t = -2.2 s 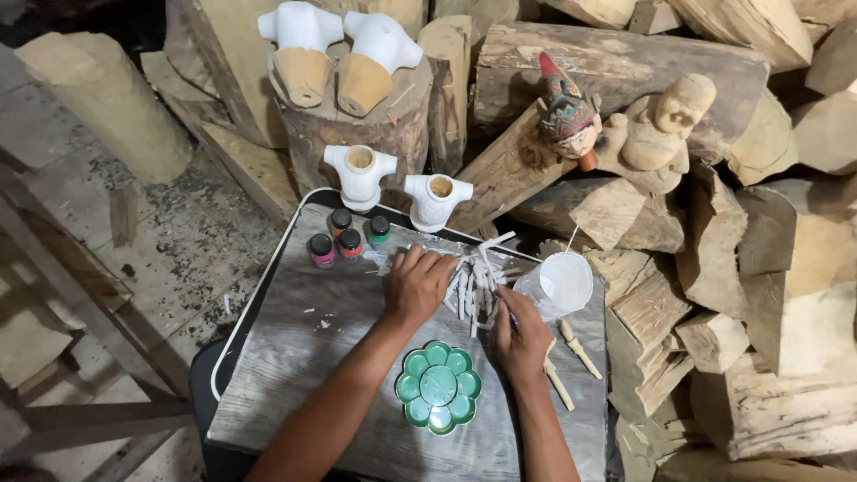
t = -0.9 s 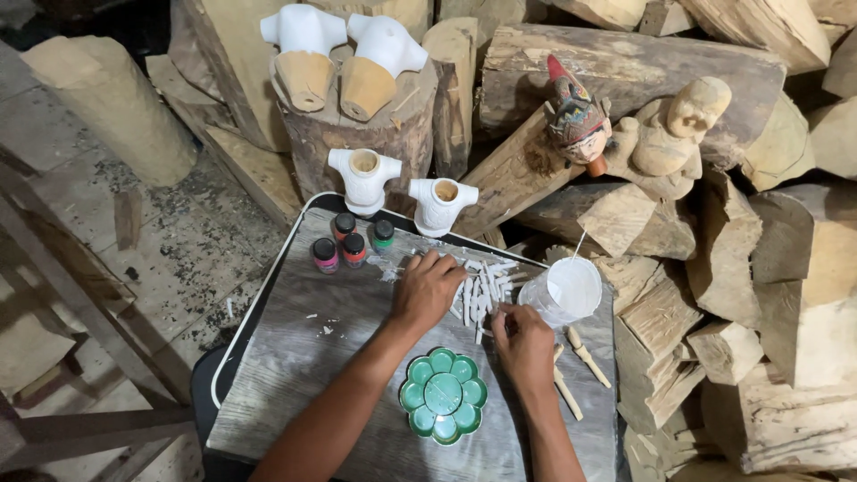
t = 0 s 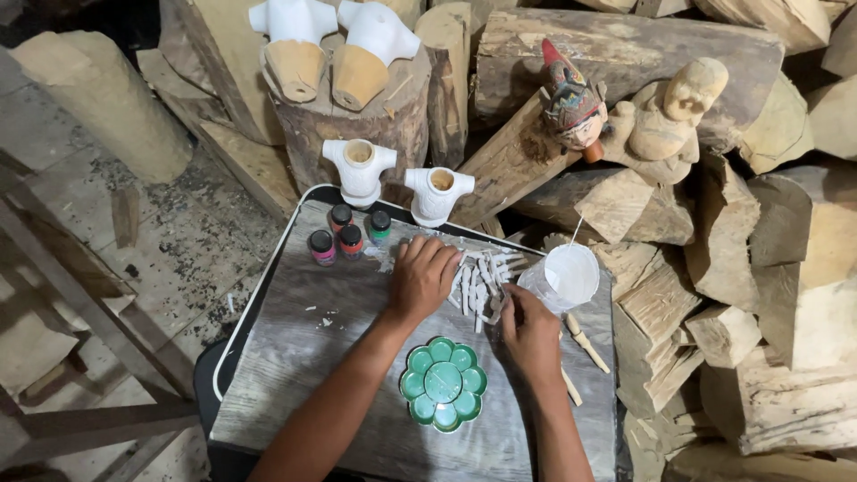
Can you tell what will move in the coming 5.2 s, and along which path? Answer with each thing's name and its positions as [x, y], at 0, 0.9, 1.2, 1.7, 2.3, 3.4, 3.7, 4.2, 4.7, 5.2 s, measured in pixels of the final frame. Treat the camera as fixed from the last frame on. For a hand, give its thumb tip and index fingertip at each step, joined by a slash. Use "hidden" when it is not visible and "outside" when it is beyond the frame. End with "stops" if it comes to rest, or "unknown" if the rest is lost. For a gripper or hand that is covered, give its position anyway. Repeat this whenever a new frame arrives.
carved wooden puppet arm with flat hand: [585, 343] hidden hidden hidden [558, 340] [512, 334] [500, 312] [502, 277] stops
left hand: [463, 256]/[455, 254] [462, 258]/[455, 257] [465, 264]/[461, 262] [482, 287]/[480, 284] [499, 304]/[495, 303] [475, 278]/[474, 273] [470, 273]/[470, 271] [464, 268]/[467, 264] stops
right hand: [509, 301]/[505, 285] [575, 295]/[573, 288] [571, 295]/[573, 290] [616, 302]/[606, 290] [549, 354]/[576, 328] [503, 339]/[513, 322] [509, 317]/[509, 303] [506, 287]/[510, 264] stops

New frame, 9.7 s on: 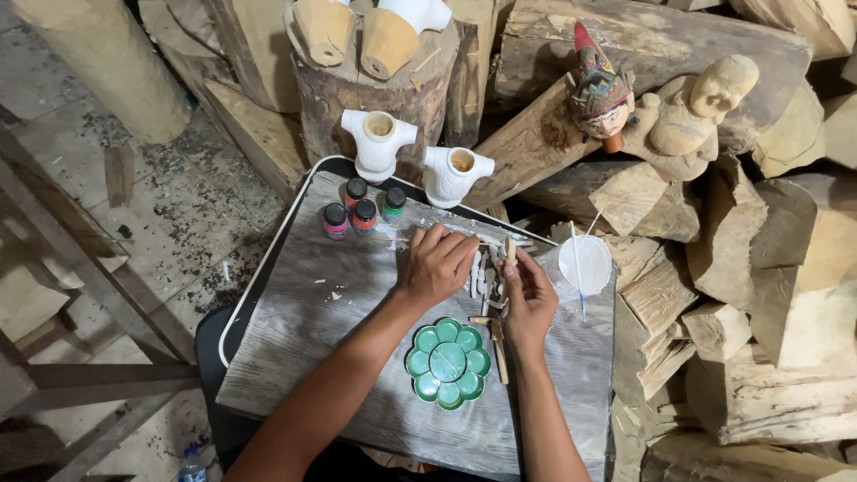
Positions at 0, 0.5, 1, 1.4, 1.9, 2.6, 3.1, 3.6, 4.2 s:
thin paintbrush with blue end: [578, 268] [578, 268] [578, 268] [578, 268] [583, 256] [609, 279] [592, 281] [603, 284] [634, 298]
carved wooden puppet arm with flat hand: [510, 254] [509, 253] [504, 241] [507, 232] [506, 218] [510, 211] [513, 214] [509, 212] [510, 220]
right hand: [507, 267]/[518, 249] [506, 265]/[515, 245] [546, 285]/[550, 280] [575, 286]/[603, 275] [580, 293]/[587, 284] [617, 284]/[614, 284] [595, 274]/[597, 275] [619, 286]/[616, 282] [679, 325]/[658, 312]

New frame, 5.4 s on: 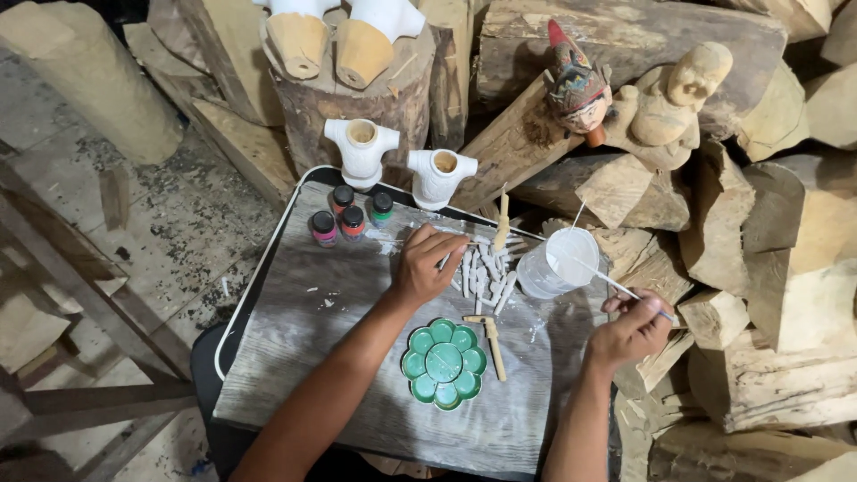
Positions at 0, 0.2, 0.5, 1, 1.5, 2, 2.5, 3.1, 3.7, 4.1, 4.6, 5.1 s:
thin paintbrush with blue end: [616, 284] [610, 287] [614, 289] [614, 280] [621, 278] [619, 290] [602, 298] [557, 289] [553, 293] [545, 290] [544, 291] [552, 288]
carved wooden puppet arm with flat hand: [503, 220] [500, 220] [501, 220] [504, 221] [510, 221] [510, 223] stops
right hand: [659, 304]/[637, 295] [652, 304]/[624, 293] [659, 304]/[631, 294] [658, 295]/[632, 288] [658, 292]/[639, 290] [655, 301]/[637, 297] [619, 306]/[602, 296] [580, 299]/[562, 292] [572, 297]/[554, 293] [566, 299]/[548, 294] [563, 296]/[546, 293] [570, 299]/[553, 294]

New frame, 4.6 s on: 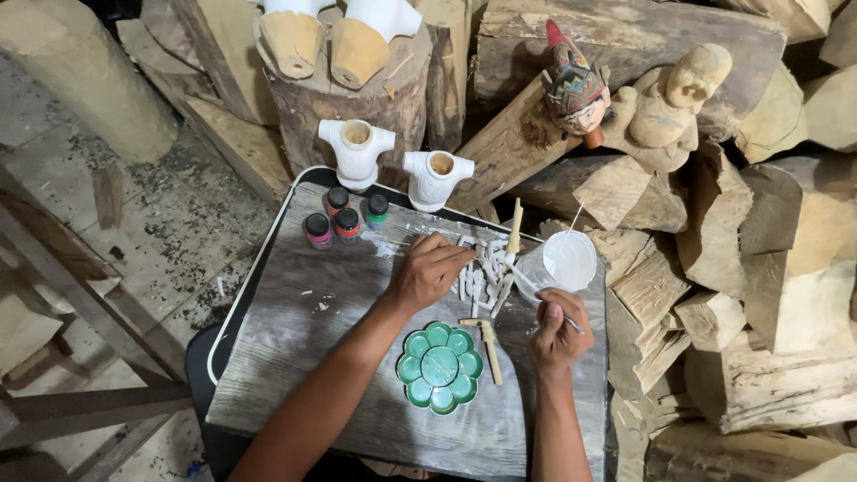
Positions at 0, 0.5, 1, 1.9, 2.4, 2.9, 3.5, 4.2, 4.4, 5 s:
carved wooden puppet arm with flat hand: [514, 233] [511, 231] [508, 227] stops
left hand: [468, 256]/[479, 255] [466, 254]/[475, 255] [464, 253]/[473, 252] [462, 250]/[472, 247] [462, 247]/[472, 245] [453, 245]/[466, 244] stops
right hand: [560, 301]/[543, 297] [567, 304]/[549, 298] [571, 305]/[550, 299] [566, 307]/[547, 298] [557, 301]/[543, 290] [553, 305]/[535, 294] [545, 306]/[530, 297] [537, 307]/[523, 296] [535, 310]/[524, 297] [546, 311]/[530, 301]

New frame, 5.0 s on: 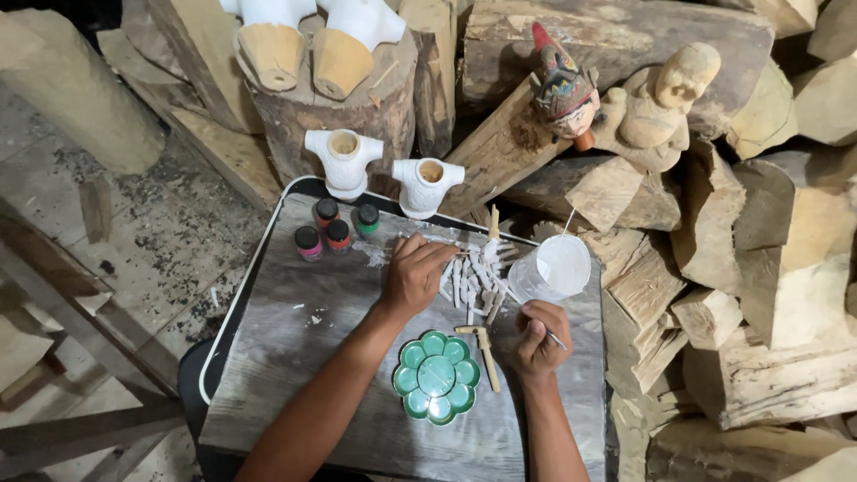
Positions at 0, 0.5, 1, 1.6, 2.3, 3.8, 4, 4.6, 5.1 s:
thin paintbrush with blue end: [529, 311] [524, 302] [589, 292] [580, 278] [602, 293] [561, 302] [543, 304] [535, 302] [532, 308]
carved wooden puppet arm with flat hand: [493, 233] [490, 252] [487, 252] [492, 257] [487, 278] [487, 285] stops
right hand: [541, 319]/[524, 309] [529, 317]/[520, 301] [605, 307]/[599, 301] [585, 267]/[590, 277] [625, 305]/[609, 296] [591, 319]/[572, 305] [568, 318]/[547, 305] [557, 313]/[537, 304] [555, 319]/[534, 309]

